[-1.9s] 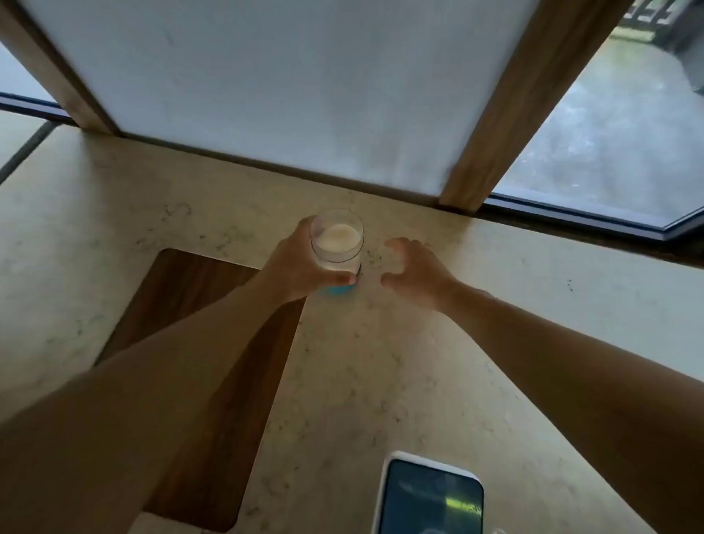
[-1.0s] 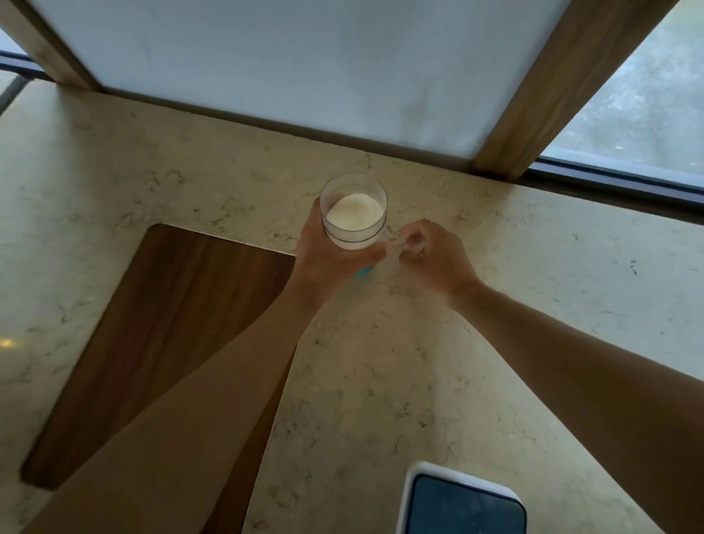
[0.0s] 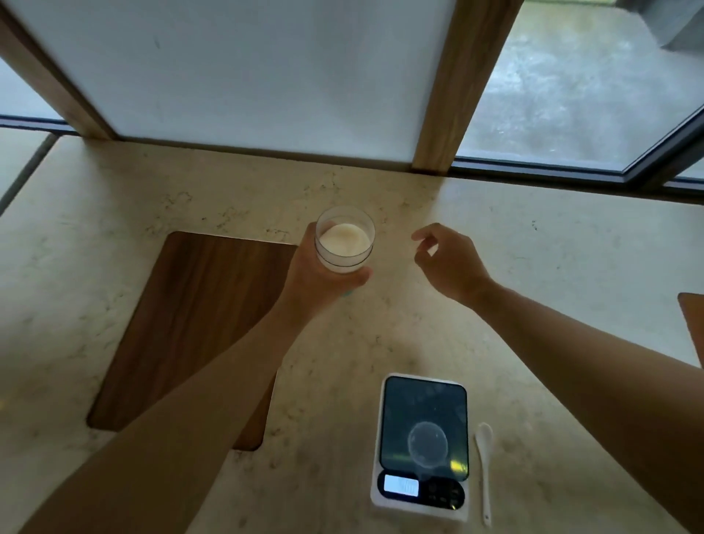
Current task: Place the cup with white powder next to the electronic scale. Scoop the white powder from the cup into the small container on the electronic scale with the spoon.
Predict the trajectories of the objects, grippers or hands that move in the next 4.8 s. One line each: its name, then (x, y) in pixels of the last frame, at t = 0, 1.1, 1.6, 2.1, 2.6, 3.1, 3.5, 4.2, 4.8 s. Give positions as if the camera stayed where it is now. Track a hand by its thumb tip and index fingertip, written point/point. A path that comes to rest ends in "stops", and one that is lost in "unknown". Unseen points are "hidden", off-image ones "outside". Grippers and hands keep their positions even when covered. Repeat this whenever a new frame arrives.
clear cup of white powder with blue base: (344, 246) (380, 418) (373, 457) (364, 465) (374, 450) (363, 436) (365, 450) (378, 457) (382, 469)
small white spoon: (485, 468) (485, 468) (480, 455) (477, 453) (489, 410) (408, 415) (407, 418) (409, 423) (406, 427)
left hand: (371, 274)/(340, 229) (411, 462)/(377, 376) (407, 505)/(371, 418) (399, 513)/(366, 426) (410, 497)/(374, 411) (395, 476)/(361, 398) (389, 494)/(360, 418) (400, 499)/(377, 422) (407, 517)/(383, 426)
right hand: (420, 249)/(412, 240) (509, 436)/(495, 419) (487, 504)/outside (484, 503)/(492, 531) (496, 466)/(499, 489) (449, 491)/(453, 487) (446, 480)/(454, 490) (448, 463)/(445, 483) (441, 464)/(441, 482)

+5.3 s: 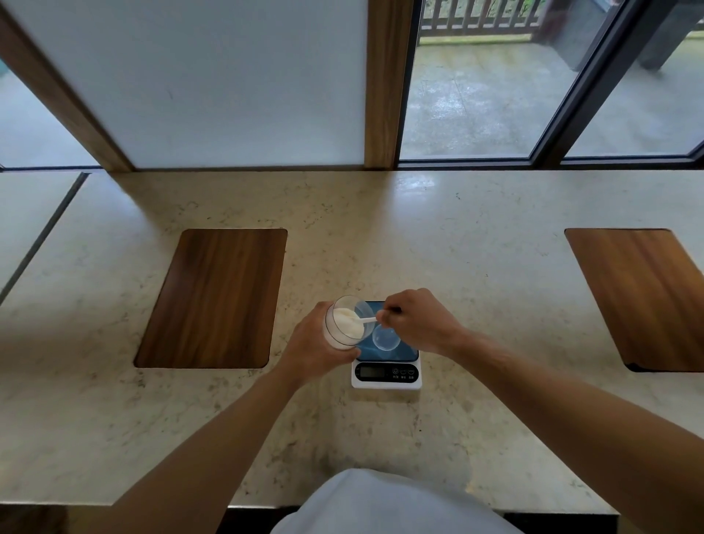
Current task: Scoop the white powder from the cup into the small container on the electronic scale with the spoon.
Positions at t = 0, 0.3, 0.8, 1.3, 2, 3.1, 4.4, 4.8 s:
clear cup of white powder with blue base: (347, 326) (346, 324) (341, 324) (335, 326) (329, 331) (335, 325) stops
small white spoon: (370, 319) (373, 317) (380, 309) (400, 315) (410, 338) (405, 333) (403, 308) (363, 310)
left hand: (364, 352)/(344, 304) (363, 349)/(342, 303) (361, 346)/(338, 305) (352, 351)/(329, 311) (348, 356)/(324, 316) (352, 349)/(329, 309) stops
right hand: (380, 310)/(384, 324) (387, 308)/(392, 325) (401, 300)/(401, 317) (419, 306)/(419, 325) (428, 332)/(427, 348) (419, 325)/(420, 342) (416, 308)/(421, 315) (375, 306)/(382, 311)

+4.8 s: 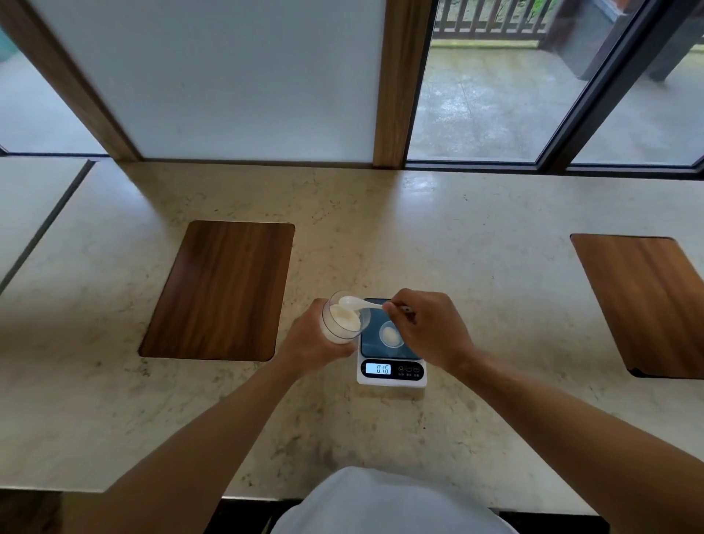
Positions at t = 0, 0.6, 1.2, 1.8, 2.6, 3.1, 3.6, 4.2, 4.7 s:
clear cup of white powder with blue base: (344, 320) (345, 328) (347, 329) (349, 335) (348, 331) (344, 326) (336, 327) stops
small white spoon: (374, 306) (366, 319) (365, 324) (370, 331) (375, 325) (397, 312) (416, 329) stops
left hand: (359, 345)/(339, 301) (360, 353)/(341, 310) (361, 356)/(343, 311) (360, 363)/(349, 317) (363, 358)/(346, 313) (359, 352)/(341, 308) (350, 353)/(331, 307) stops
right hand: (386, 302)/(393, 308) (378, 320)/(389, 327) (377, 323)/(389, 332) (382, 320)/(390, 339) (393, 313)/(392, 331) (419, 301)/(415, 322) (436, 320)/(433, 338) (429, 318)/(429, 337) (421, 318)/(429, 333)

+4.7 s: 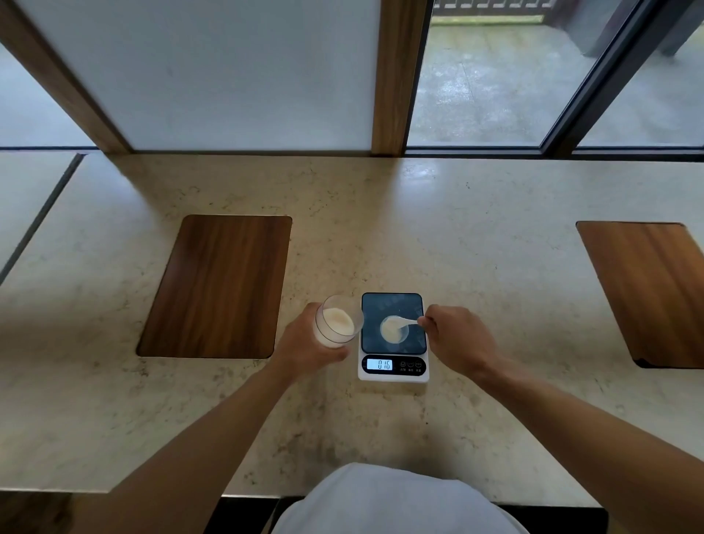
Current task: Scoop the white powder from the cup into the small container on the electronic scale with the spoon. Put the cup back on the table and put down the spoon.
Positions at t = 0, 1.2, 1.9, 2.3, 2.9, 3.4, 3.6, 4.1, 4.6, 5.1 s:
clear cup of white powder with blue base: (338, 324) (343, 304) (332, 244) (318, 204) (309, 180) (306, 183) stops
small white spoon: (414, 323) (418, 290) (385, 246) (353, 211) (349, 197) (354, 198) (356, 198) (379, 215) (431, 279) (446, 349)
left hand: (353, 351)/(332, 305) (364, 326)/(337, 285) (353, 258)/(327, 232) (340, 212)/(313, 194) (332, 186)/(303, 172) (331, 189)/(300, 173) (329, 189)/(294, 172) (318, 205)/(285, 198) (348, 249)/(320, 234) (367, 323)/(343, 301)
right hand: (423, 313)/(431, 328) (425, 303)/(413, 308) (391, 255)/(384, 260) (357, 219)/(351, 219) (352, 205)/(347, 208) (357, 206)/(352, 207) (360, 205)/(356, 208) (381, 223)/(379, 231) (433, 285)/(431, 293) (443, 359)/(443, 364)

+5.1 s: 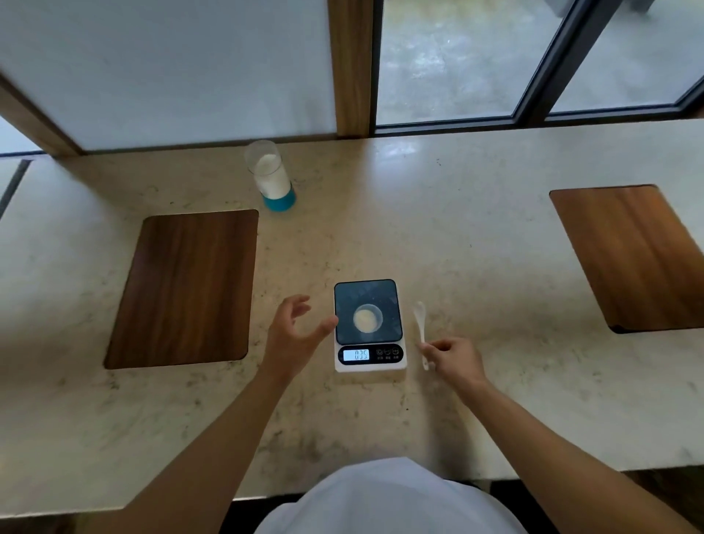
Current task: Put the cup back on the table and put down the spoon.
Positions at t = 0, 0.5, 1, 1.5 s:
left hand: (336, 316)/(311, 296) (340, 337)/(316, 317) (341, 341)/(318, 321) (341, 338)/(321, 322)
right hand: (420, 344)/(420, 350) (418, 351)/(420, 358) (418, 355)/(426, 374) (418, 358)/(426, 376)

